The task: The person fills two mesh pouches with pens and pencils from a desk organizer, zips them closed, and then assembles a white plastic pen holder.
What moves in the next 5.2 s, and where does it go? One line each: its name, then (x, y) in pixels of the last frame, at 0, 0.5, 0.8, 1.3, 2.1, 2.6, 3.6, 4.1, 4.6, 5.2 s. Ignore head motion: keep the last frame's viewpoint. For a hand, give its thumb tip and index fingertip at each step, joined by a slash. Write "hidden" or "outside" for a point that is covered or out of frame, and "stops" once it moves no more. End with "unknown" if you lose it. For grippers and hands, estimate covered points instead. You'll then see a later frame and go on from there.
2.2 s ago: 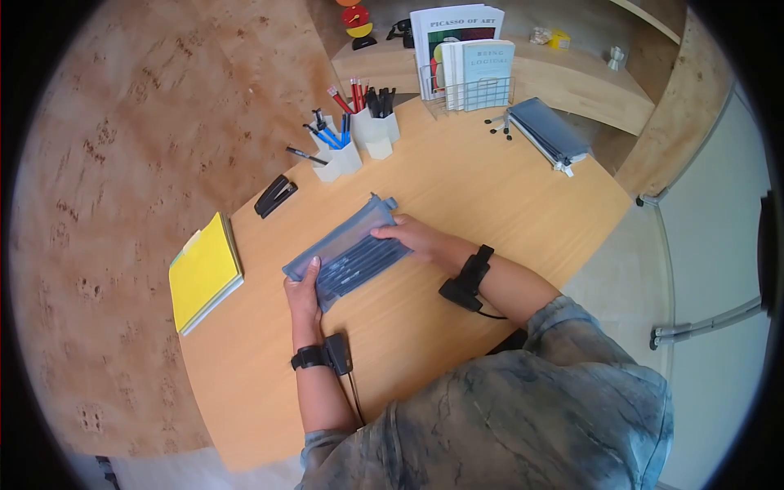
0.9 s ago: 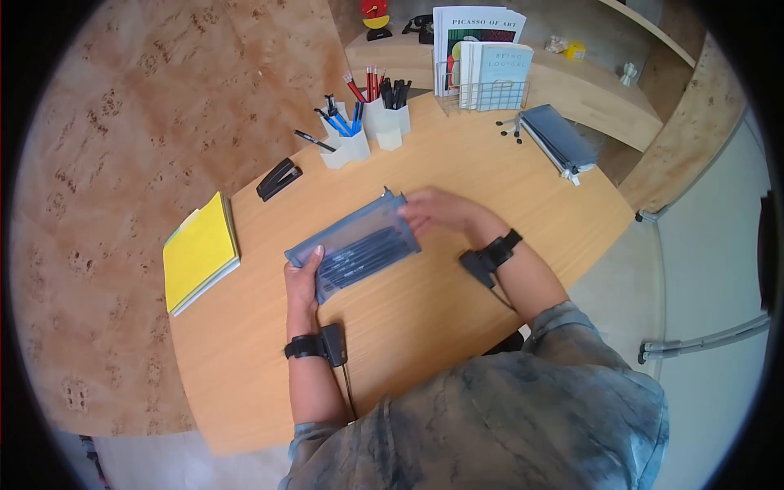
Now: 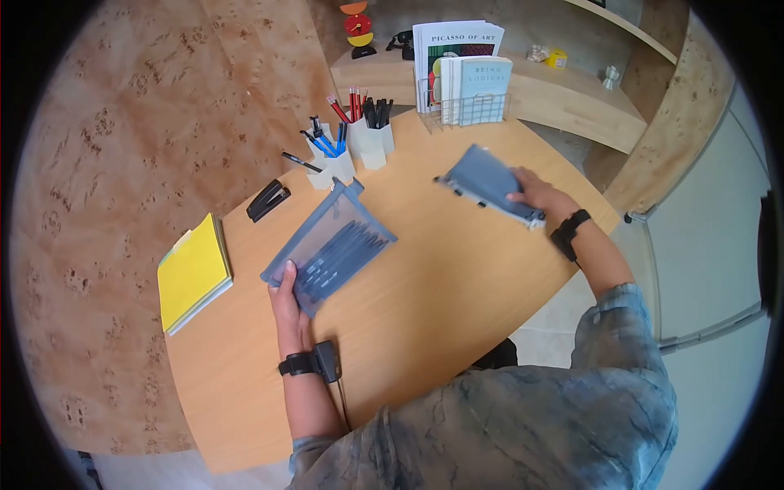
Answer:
gray mesh pouch full of pens: (331, 249) (299, 259) (276, 274) (338, 219) (327, 189) (318, 196) (290, 199) (317, 222) (361, 242) (449, 165)
stack of mesh pouches: (492, 185) (345, 309) stops
left hand: (291, 262)/(293, 256) (268, 253)/(274, 248) (260, 263)/(264, 258) (305, 214)/(313, 214) (281, 216)/(291, 203) (278, 185)/(284, 183) (289, 206)/(287, 195) (320, 218)/(314, 205) (369, 237)/(370, 216) (329, 254)/(336, 246)
right hand: (508, 199)/(512, 170) (355, 296)/(337, 263) (363, 225)/(344, 216) (388, 186)/(374, 189) (391, 178)/(377, 180) (358, 200)/(342, 198) (351, 183)/(338, 180) (384, 184)/(381, 163) (377, 214)/(369, 204) (460, 143)/(455, 136)

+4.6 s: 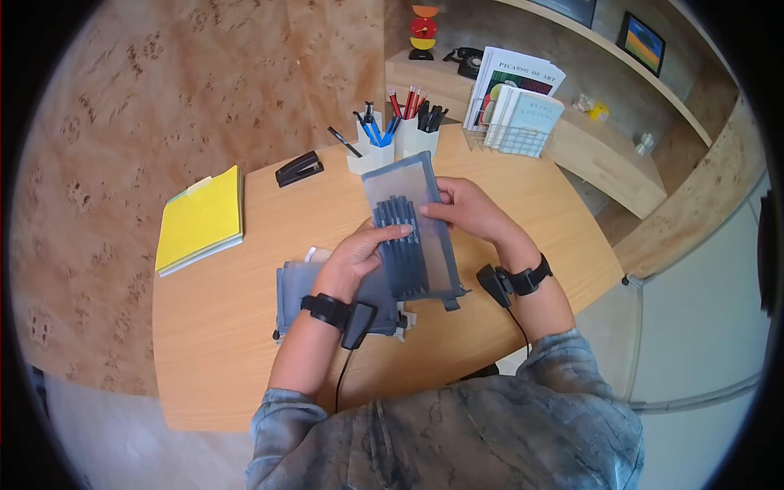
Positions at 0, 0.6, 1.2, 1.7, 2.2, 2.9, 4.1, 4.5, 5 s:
gray mesh pouch full of pens: (413, 229) (496, 184) (577, 178) (564, 195) (558, 193) (558, 195) (555, 182) (553, 188) (553, 188)
left hand: (408, 229)/(410, 210) (358, 235)/(366, 230) (350, 243)/(356, 237) stops
right hand: (423, 209)/(415, 198) (506, 167)/(503, 160) (585, 166)/(587, 161) (536, 190)/(536, 190) (570, 227)/(571, 221) (582, 230)/(586, 220) (544, 198)/(561, 185) (455, 191)/(458, 184) (372, 275)/(374, 265)

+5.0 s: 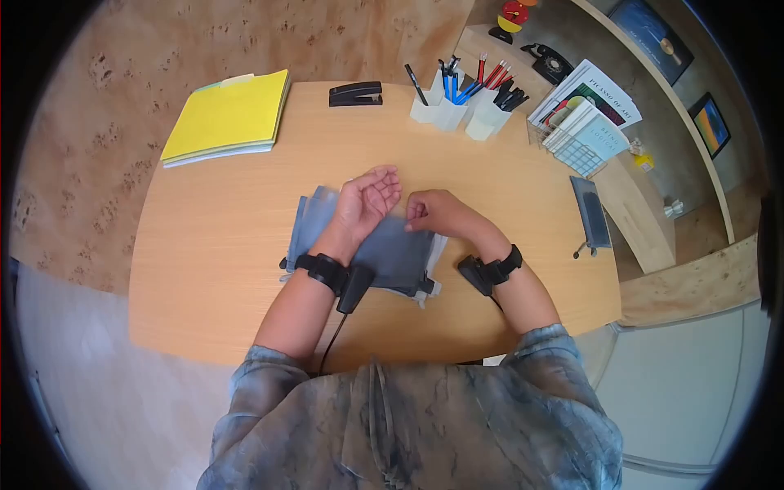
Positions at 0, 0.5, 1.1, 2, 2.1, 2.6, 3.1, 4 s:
gray mesh zipper pouch: (386, 249) (375, 228) (440, 150) (401, 173) (403, 163) (437, 159) (431, 166) (423, 174)
left hand: (381, 172)/(393, 169) (331, 133)/(342, 125) (397, 159)/(405, 162) (389, 162)/(382, 145) (391, 162)/(381, 143) (394, 157)/(402, 145) (406, 167)/(410, 160) (405, 167)/(407, 160)
right hand: (409, 230)/(414, 220) (428, 194)/(430, 195) (487, 156)/(480, 154) (444, 177)/(458, 159) (426, 188)/(437, 165) (463, 158)/(458, 151) (423, 86)/(426, 100) (439, 67)/(432, 61)

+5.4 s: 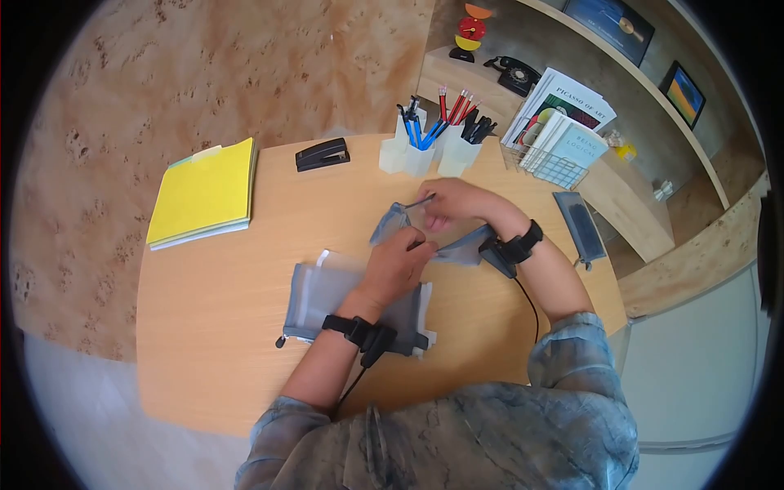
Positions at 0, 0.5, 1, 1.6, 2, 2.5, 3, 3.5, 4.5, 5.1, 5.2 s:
black pen: hidden (492, 132) (506, 116) hidden hidden hidden hidden hidden hidden hidden hidden
black pen: hidden hidden hidden hidden (486, 132) (514, 109) (438, 231) hidden hidden hidden hidden
black pen: hidden hidden hidden hidden hidden hidden hidden (486, 134) (446, 221) hidden hidden
left hand: (426, 256)/(433, 249) (412, 250)/(422, 241) (412, 249)/(419, 242) stops
right hand: (426, 204)/(425, 207) (502, 132)/(500, 128) (517, 110)/(520, 109) (441, 214)/(444, 208) (490, 137)/(494, 131) (526, 106)/(532, 103) (445, 221)/(444, 216) (490, 137)/(494, 135) (444, 206)/(443, 199) (477, 139)/(483, 135) (484, 132)/(488, 130)

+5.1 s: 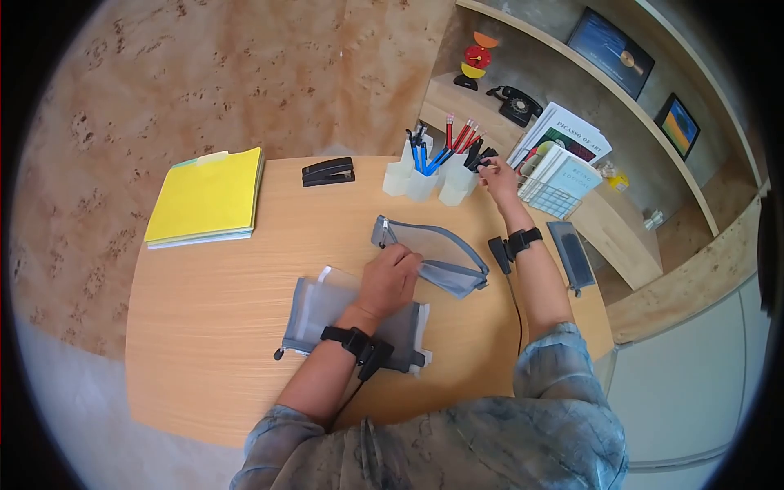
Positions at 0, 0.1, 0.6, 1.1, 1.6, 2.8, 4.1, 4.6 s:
black pen: (481, 162) (484, 160) (464, 231) hidden hidden hidden hidden hidden
black pen: hidden hidden hidden (485, 159) (503, 149) hidden hidden hidden
black pen: hidden hidden hidden hidden hidden hidden (488, 160) (506, 150)
right hand: (479, 168)/(485, 164) (486, 162)/(490, 160) (470, 219)/(475, 206) (480, 169)/(483, 169) (510, 147)/(513, 149) (491, 157)/(494, 162) (495, 162)/(495, 162) (516, 140)/(518, 144)

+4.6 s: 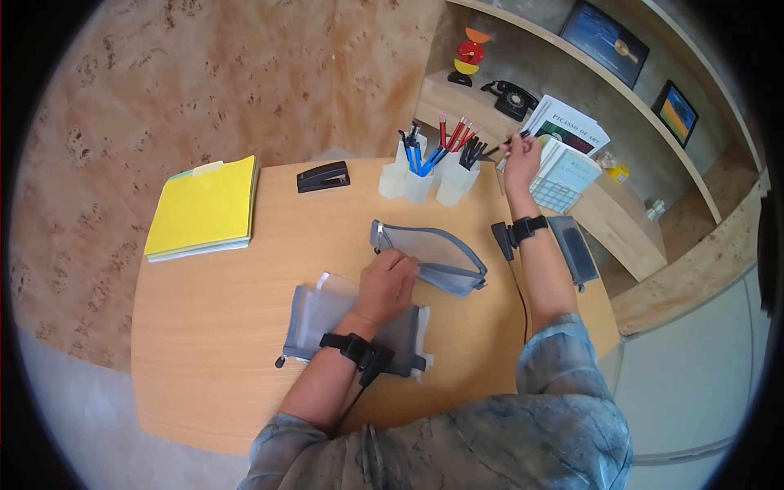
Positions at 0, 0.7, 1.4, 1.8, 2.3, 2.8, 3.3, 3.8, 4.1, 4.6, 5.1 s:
black pen: hidden (480, 156) (454, 214) hidden hidden hidden hidden hidden hidden hidden hidden
black pen: hidden hidden hidden (481, 158) (495, 148) hidden hidden hidden hidden hidden hidden
black pen: hidden hidden hidden hidden hidden hidden (472, 152) (433, 255) hidden hidden hidden
black pen: hidden hidden hidden hidden hidden hidden hidden hidden (474, 159) (472, 188) hidden
right hand: (511, 136)/(513, 140) (485, 154)/(486, 157) (462, 192)/(468, 189) (482, 161)/(482, 162) (500, 139)/(500, 144) (458, 190)/(461, 192) (475, 150)/(483, 148) (446, 235)/(451, 234) (472, 165)/(478, 167) (478, 182)/(476, 184) (480, 153)/(483, 149)

